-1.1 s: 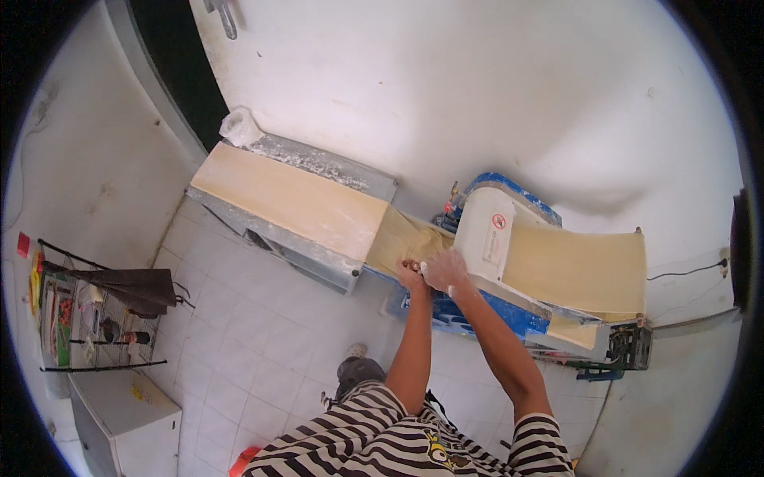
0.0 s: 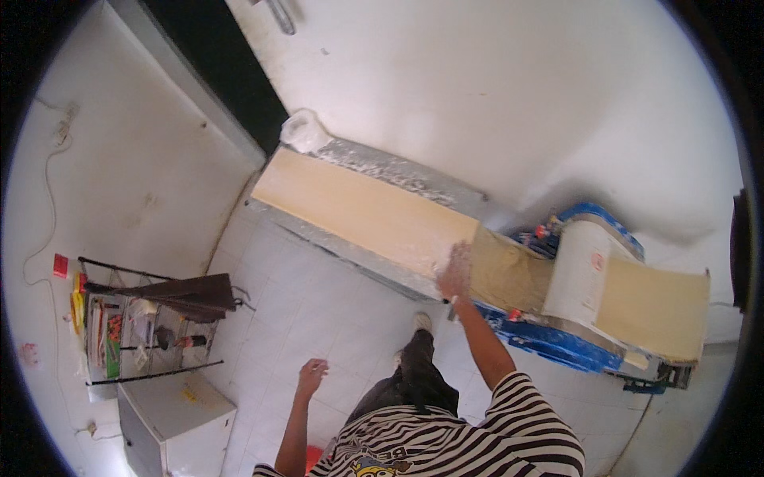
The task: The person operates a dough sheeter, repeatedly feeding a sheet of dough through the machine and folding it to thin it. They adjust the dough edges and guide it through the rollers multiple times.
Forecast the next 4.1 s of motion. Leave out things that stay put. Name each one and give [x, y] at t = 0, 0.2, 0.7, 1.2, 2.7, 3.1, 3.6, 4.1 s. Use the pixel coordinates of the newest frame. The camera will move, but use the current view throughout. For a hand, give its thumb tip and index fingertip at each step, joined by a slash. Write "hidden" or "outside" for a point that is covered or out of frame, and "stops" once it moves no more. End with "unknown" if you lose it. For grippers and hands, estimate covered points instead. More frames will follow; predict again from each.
long pale yellow dough sheet: [460, 250] [426, 238] [374, 220] [398, 235] [589, 286] [589, 286] [589, 286] [590, 297]
left hand: [329, 364]/[331, 363] [281, 381]/[284, 381] [269, 391]/[272, 393] [252, 278]/[250, 273] [408, 341]/[404, 337] [543, 374]/[540, 372] [651, 383]/[649, 380] [657, 353]/[651, 354]
right hand: [436, 265]/[458, 245] [420, 250]/[444, 233] [268, 221]/[273, 196] [311, 219]/[318, 197] outside outside [662, 405]/[663, 397] [633, 409]/[632, 406]

